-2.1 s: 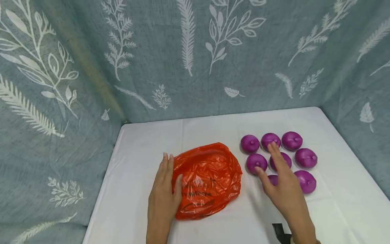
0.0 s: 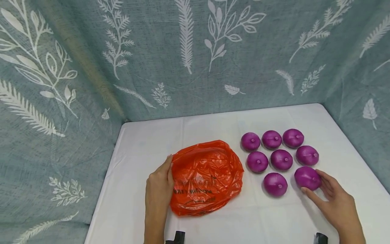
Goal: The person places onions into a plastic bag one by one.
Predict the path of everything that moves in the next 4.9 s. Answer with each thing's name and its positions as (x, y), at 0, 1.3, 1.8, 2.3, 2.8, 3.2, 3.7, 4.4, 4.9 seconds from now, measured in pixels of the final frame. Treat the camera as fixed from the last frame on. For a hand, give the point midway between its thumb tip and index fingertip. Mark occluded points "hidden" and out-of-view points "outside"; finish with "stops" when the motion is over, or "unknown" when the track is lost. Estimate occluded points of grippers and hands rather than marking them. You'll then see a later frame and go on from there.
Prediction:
purple onion: (307, 178) (248, 149) (222, 150) (200, 159) (194, 164) (189, 166) (184, 167) stops
right hand: (298, 178) (240, 151) (214, 151) (193, 159) (186, 162) (181, 165) (177, 165) stops

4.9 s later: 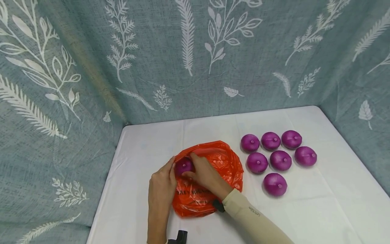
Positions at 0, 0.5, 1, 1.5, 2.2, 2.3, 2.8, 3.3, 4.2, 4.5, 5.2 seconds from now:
right hand: (177, 165) (185, 162) (210, 137) (253, 119) (300, 133) (302, 137) (300, 152) (298, 155) (300, 153) (294, 154) (298, 153)

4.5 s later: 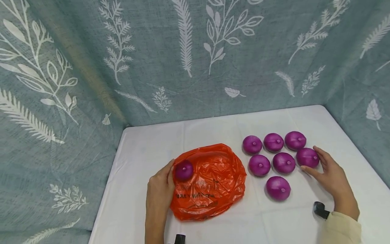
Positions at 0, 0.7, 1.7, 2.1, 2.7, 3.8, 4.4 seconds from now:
purple onion: (308, 159) (312, 157) (298, 141) (282, 138) (261, 143) (219, 145) (199, 150)
right hand: (297, 155) (301, 154) (289, 140) (274, 141) (252, 146) (212, 146) (194, 151)

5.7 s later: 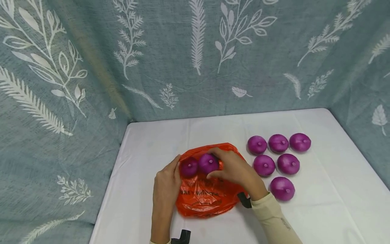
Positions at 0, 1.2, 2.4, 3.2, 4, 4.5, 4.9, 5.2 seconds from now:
right hand: (200, 164) (198, 162) (202, 159) (224, 137) (266, 124) (289, 123) (304, 128) (307, 131)

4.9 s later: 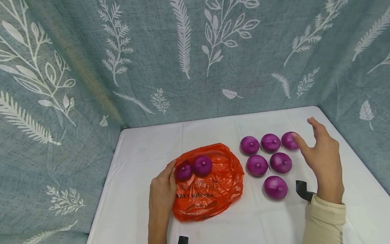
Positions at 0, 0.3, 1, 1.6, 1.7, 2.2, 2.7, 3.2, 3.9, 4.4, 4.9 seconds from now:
purple onion: (291, 141) (291, 141) (291, 141) (291, 141) (291, 141) (291, 141) (291, 141) (291, 140) (292, 139) (297, 137) (298, 132)
right hand: (292, 126) (295, 129) (294, 135) (291, 136) (289, 137) (286, 138) (284, 139) (282, 139) (283, 139) (289, 137) (291, 132)

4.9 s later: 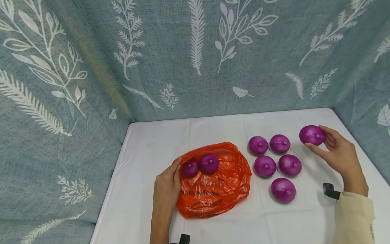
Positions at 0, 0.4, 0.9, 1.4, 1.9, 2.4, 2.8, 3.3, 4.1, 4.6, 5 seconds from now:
purple onion: (311, 136) (310, 134) (297, 137) (283, 140) (271, 141) (261, 144) (254, 146) (246, 148) (236, 155) (233, 157) (231, 159)
right hand: (302, 135) (300, 134) (287, 136) (273, 139) (262, 142) (252, 144) (244, 146) (237, 148) (226, 154) (223, 155) (222, 157)

